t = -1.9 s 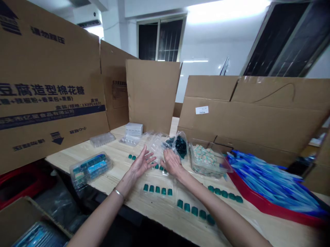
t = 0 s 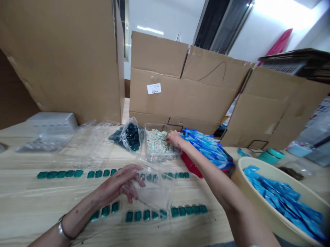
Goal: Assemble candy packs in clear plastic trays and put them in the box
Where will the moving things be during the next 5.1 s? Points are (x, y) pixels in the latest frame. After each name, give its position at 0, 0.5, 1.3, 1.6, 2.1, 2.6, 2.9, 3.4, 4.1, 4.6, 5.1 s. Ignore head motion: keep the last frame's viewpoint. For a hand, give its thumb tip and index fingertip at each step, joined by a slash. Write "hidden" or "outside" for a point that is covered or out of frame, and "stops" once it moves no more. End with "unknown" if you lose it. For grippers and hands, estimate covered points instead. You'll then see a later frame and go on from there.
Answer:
clear plastic blister tray: (151, 189) (155, 188) (157, 186) (157, 184) (157, 184) (156, 187) (155, 190) (153, 190) stops
left hand: (135, 171)/(142, 168) (139, 173)/(143, 174) (139, 174)/(144, 175) (140, 173)/(144, 174) (140, 174)/(144, 175) stops
right hand: (168, 141)/(168, 143) (166, 142)/(166, 142) (167, 153)/(163, 150) (169, 154)/(163, 151) (169, 154)/(165, 151) (159, 156)/(150, 150) (157, 155)/(149, 149) (160, 144)/(157, 145) (163, 145)/(164, 146) (161, 145)/(161, 145) (160, 144)/(162, 144)

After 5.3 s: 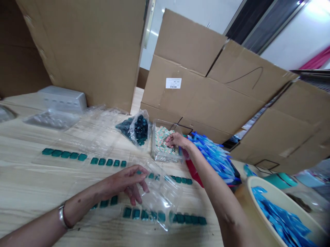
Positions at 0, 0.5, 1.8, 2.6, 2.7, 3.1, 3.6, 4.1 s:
clear plastic blister tray: (156, 191) (156, 192) (156, 193) (156, 192) (156, 192) (152, 182) (141, 185) (141, 187)
small white wrapped candy: hidden hidden hidden hidden (161, 142) (164, 143) (141, 175) (138, 178)
left hand: (146, 175)/(148, 175) (145, 175)/(148, 176) (145, 176)/(148, 176) (145, 175)/(148, 176) (145, 175)/(148, 176) (142, 165)/(146, 167) (139, 165)/(145, 168) (139, 167)/(145, 171)
right hand: (165, 145)/(167, 143) (166, 147)/(167, 147) (165, 143)/(164, 143) (161, 146)/(162, 146) (161, 146)/(162, 146) (167, 143)/(165, 140) (141, 177)/(143, 174) (143, 175)/(140, 174)

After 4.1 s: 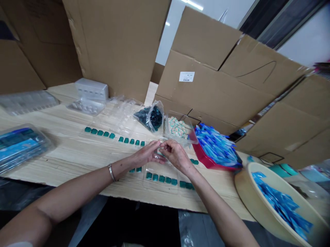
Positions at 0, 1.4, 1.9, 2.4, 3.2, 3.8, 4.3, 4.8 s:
clear plastic blister tray: (162, 156) (176, 157) (175, 159) (176, 160) (178, 158) (177, 152) (177, 146) (59, 162)
clear strip of five green candies: (100, 133) (100, 133) (100, 133) (100, 133) (100, 133) (100, 133) (100, 133) (116, 137)
blue pen-shaped tube: hidden (176, 145) (178, 147) (179, 149) (178, 147) (178, 141) (176, 137) (47, 145)
shiny blue sachet: hidden hidden hidden (279, 203) (193, 148) (184, 152) (181, 149) (81, 157)
small white wrapped candy: (159, 151) (164, 157) (164, 154) (164, 156) (167, 157) (165, 153) (165, 147) (33, 183)
left hand: (161, 142)/(165, 146) (167, 150)/(169, 149) (166, 151)/(169, 147) (168, 155)/(170, 151) (167, 152)/(170, 151) (165, 147)/(167, 146) (164, 142)/(167, 142) (25, 177)/(42, 161)
right hand: (162, 149)/(161, 149) (182, 150)/(181, 147) (270, 195)/(269, 191) (276, 199)/(272, 199) (204, 147)/(203, 143) (196, 150)/(193, 149) (194, 155)/(192, 153) (120, 148)/(117, 147)

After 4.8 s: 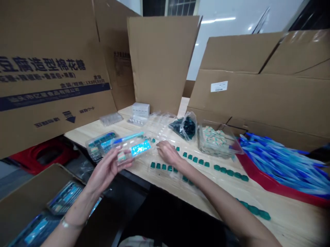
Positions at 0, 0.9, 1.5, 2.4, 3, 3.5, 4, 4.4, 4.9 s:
clear plastic blister tray: (131, 148) (130, 166) (128, 167) (130, 167) (105, 137) (103, 142) stops
clear strip of five green candies: (156, 142) (140, 138) (133, 161) (128, 162) (102, 133) (101, 138) (103, 136) stops
blue pen-shaped tube: (127, 138) (120, 159) (119, 161) (120, 160) (96, 131) (97, 136) stops
shiny blue sachet: (140, 148) (135, 164) (134, 166) (135, 168) (110, 138) (107, 143) (109, 141) stops
small white wrapped candy: (122, 156) (120, 177) (117, 178) (117, 177) (90, 146) stops
left hand: (120, 152)/(124, 146) (112, 173)/(118, 169) (108, 171)/(121, 167) (115, 170)/(120, 168) (83, 137)/(89, 134) (91, 140)/(83, 137) (141, 139)/(140, 135) (150, 135)/(148, 132) (146, 131)/(147, 131)
right hand: (160, 148)/(158, 148) (141, 149)/(144, 150) (136, 169)/(138, 168) (134, 150)/(133, 146) (112, 125)/(112, 127) (112, 132)/(113, 131) (159, 138)/(160, 136) (160, 135)/(159, 134) (164, 136)/(162, 128)

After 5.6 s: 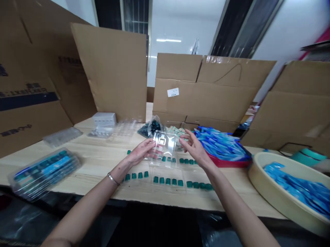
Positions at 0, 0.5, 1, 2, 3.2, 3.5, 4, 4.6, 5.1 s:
clear plastic blister tray: (165, 146) (177, 143) (168, 135) (160, 149) stops
left hand: (156, 143)/(160, 143) (163, 145)/(165, 142) (149, 134)/(149, 130) (152, 141)/(152, 140) stops
right hand: (181, 139)/(184, 129) (192, 146)/(191, 146) (192, 134)/(191, 134) (187, 139)/(188, 141) (186, 139)/(184, 141) (186, 139)/(185, 142) (186, 139)/(182, 139) (184, 139)/(181, 140) (183, 141)/(182, 143)

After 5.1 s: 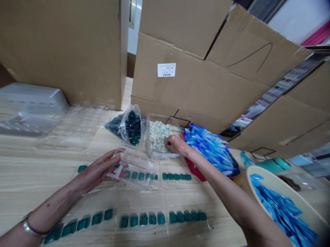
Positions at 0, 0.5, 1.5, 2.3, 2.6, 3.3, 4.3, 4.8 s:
clear plastic blister tray: (134, 169) (133, 170) (133, 170) (134, 168) (134, 168) (134, 169) (128, 176) (126, 181)
small white wrapped candy: hidden hidden hidden hidden hidden (169, 145) (119, 169) (112, 180)
left hand: (121, 158)/(125, 149) (121, 158)/(125, 150) (120, 158)/(125, 150) (121, 157)/(125, 150) (121, 157)/(125, 151) (120, 158)/(124, 151) (116, 160)/(127, 155) (115, 162)/(127, 158)
right hand: (169, 146)/(167, 149) (168, 148)/(167, 150) (173, 145)/(171, 148) (172, 147)/(171, 150) (173, 149)/(171, 150) (172, 148)/(168, 149) (121, 167)/(118, 167) (114, 174)/(109, 179)

